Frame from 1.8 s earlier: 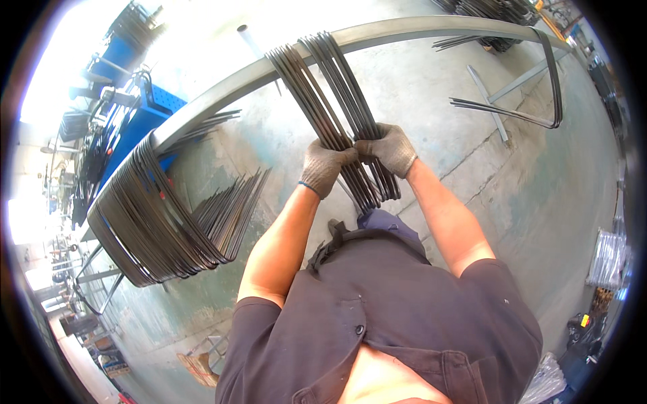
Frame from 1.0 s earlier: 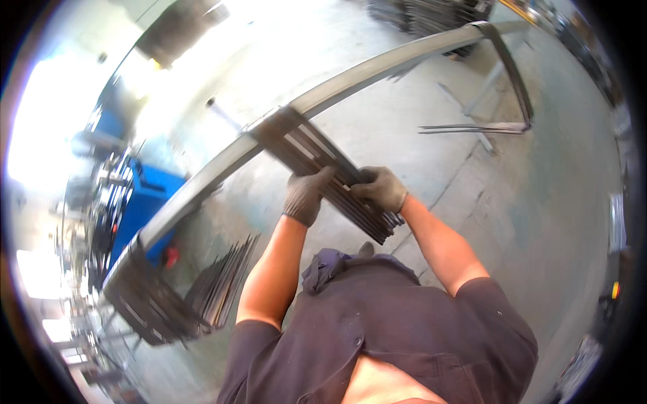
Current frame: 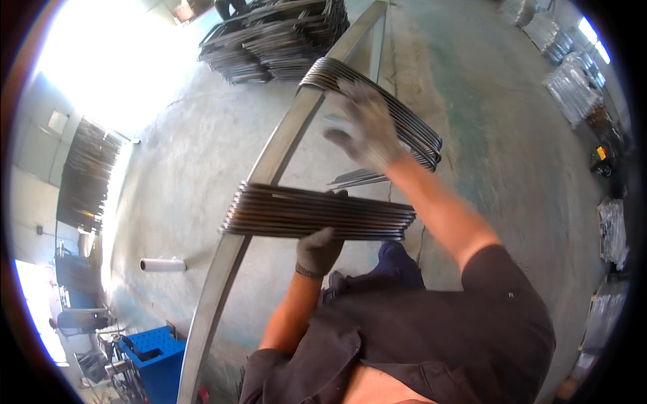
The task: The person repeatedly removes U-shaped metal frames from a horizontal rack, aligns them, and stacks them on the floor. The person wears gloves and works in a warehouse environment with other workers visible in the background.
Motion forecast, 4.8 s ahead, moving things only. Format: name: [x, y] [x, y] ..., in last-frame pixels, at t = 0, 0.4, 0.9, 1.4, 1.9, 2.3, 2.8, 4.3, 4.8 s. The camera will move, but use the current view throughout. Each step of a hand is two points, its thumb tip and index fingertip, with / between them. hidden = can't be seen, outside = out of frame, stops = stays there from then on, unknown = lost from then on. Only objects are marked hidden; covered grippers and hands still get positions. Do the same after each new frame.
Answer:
bundle of U-shaped metal frames: [318, 213] [361, 143] [361, 135] [359, 133] [351, 149] [374, 150] [345, 137] [339, 270] [339, 270]
bundle of U-shaped metal frames: [396, 109] [396, 83] [409, 51] [403, 41] [413, 41] stops
left hand: [329, 232]/[333, 193] [348, 171]/[343, 139] [359, 157]/[354, 128] [355, 161]/[350, 135] [370, 175]/[371, 166] [348, 273]/[342, 266] [333, 364]/[331, 363] outside outside
right hand: [327, 136]/[334, 101] [330, 68]/[325, 52] [356, 36]/[351, 23] [361, 26]/[357, 14] [321, 85]/[313, 58] [277, 106]/[273, 98] [257, 117]/[260, 96] outside outside

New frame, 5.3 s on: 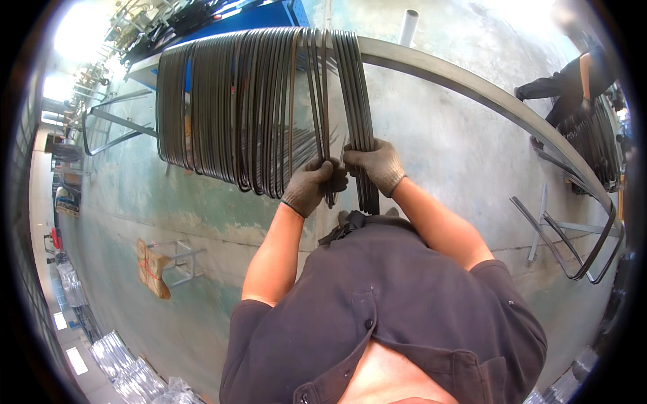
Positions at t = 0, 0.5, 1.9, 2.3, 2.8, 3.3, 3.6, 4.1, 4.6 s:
bundle of U-shaped metal frames: [359, 119] [350, 118] [387, 119] [389, 120] [388, 120] [387, 120] [389, 120] [381, 121] [419, 131]
left hand: [332, 161]/[339, 164] [351, 167]/[351, 161] [304, 131]/[292, 119] [302, 117]/[284, 104] [300, 95]/[290, 83] [293, 69]/[277, 59] [310, 65]/[298, 58] [366, 82]/[369, 77] [415, 111]/[415, 101]
right hand: [346, 155]/[348, 152] [339, 135]/[343, 130] [369, 138]/[371, 138] [370, 138]/[373, 139] [371, 139]/[372, 137] [371, 140]/[373, 138] [373, 141]/[373, 139] [374, 140]/[373, 140] [419, 113]/[451, 99]

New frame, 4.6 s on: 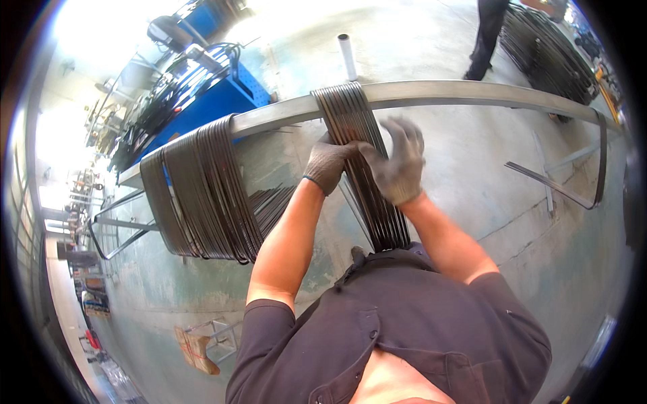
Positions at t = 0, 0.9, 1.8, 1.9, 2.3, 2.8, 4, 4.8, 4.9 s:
bundle of U-shaped metal frames: [362, 162] [553, 145] [585, 143] [587, 149] [587, 159] stops
bundle of U-shaped metal frames: hidden hidden hidden hidden hidden hidden [343, 183] [363, 173] [363, 171]
left hand: [360, 141]/[358, 131] [363, 205]/[359, 201] [395, 208]/[389, 205] [400, 201]/[394, 200] [380, 201]/[375, 198] [323, 237]/[321, 235] [220, 183]/[212, 178] [245, 122]/[234, 123] [254, 123]/[239, 124]
right hand: [358, 145]/[382, 117] [508, 87]/[509, 81] [572, 106]/[571, 98] [578, 110]/[576, 101] [524, 96]/[524, 86] [246, 125]/[257, 99] [318, 104]/[317, 91] [333, 102]/[330, 90] [332, 103]/[330, 90]

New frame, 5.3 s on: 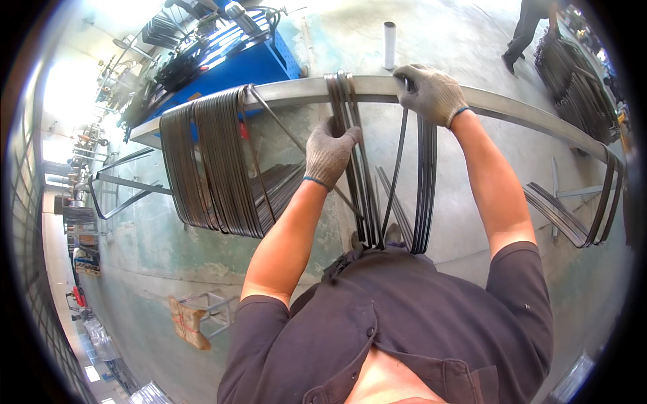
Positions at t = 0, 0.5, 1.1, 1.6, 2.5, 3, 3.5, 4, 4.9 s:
bundle of U-shaped metal frames: [425, 167] [428, 171] [422, 169] [426, 168] [405, 163] [407, 161] [415, 154] [436, 149] [435, 150]
left hand: [354, 129]/[343, 122] [338, 196]/[327, 186] [334, 229]/[319, 211] [316, 211]/[309, 199] [389, 221]/[389, 209] [391, 227]/[389, 222] [338, 209]/[328, 197] [334, 204]/[333, 192] [313, 202]/[316, 191]
right hand: [404, 90]/[400, 76] [401, 89]/[399, 73] [403, 87]/[400, 67] [403, 83]/[402, 69] [392, 193]/[399, 187] [388, 220]/[396, 212] [395, 226]/[399, 218] [424, 220]/[428, 214] [417, 233]/[422, 225]

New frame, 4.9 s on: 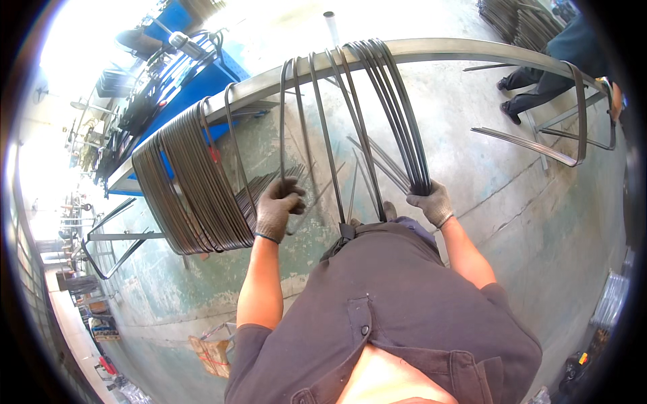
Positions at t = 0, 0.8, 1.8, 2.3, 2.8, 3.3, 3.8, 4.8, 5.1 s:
bundle of U-shaped metal frames: [399, 113] [375, 128] [482, 110] [522, 107] [522, 103] [528, 108] [528, 104] [532, 108] [534, 109]
left hand: [296, 195]/[296, 185] [388, 159]/[386, 158] [503, 136]/[500, 135] [542, 149]/[538, 142] [537, 142]/[534, 137] [540, 126]/[532, 119] [538, 124]/[531, 116] [532, 113]/[525, 107] [533, 113]/[529, 107]
right hand: [407, 197]/[410, 189] [404, 198]/[400, 195] [505, 167]/[500, 162] [541, 172]/[537, 167] [539, 166]/[535, 164] [543, 161]/[538, 161] [543, 161]/[538, 161] [558, 71]/[562, 61] [563, 70]/[563, 63]

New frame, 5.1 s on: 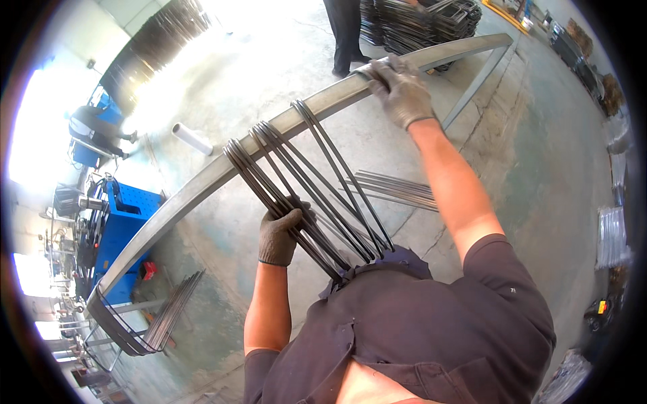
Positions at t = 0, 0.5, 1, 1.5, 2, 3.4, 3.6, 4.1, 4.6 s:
bundle of U-shaped metal frames: [427, 126] [479, 88] [502, 76] [509, 93] stops
bundle of U-shaped metal frames: [308, 197] [304, 197] [306, 196] [313, 193] [308, 195] [314, 191] [312, 189] [339, 172] [372, 155]
left hand: [298, 211]/[299, 199] [300, 214]/[297, 205] [303, 207]/[300, 201] [316, 197]/[314, 193] [313, 207]/[308, 199] [328, 213]/[320, 210] [333, 211]/[327, 206] [362, 198]/[357, 194] [392, 181]/[389, 174]
right hand: [372, 81]/[377, 64] [448, 55]/[449, 41] [475, 49]/[474, 37] [354, 214]/[345, 191] [333, 211]/[329, 200] [343, 219]/[339, 213] [346, 225]/[342, 217] [366, 217]/[359, 204] [404, 190]/[397, 177]

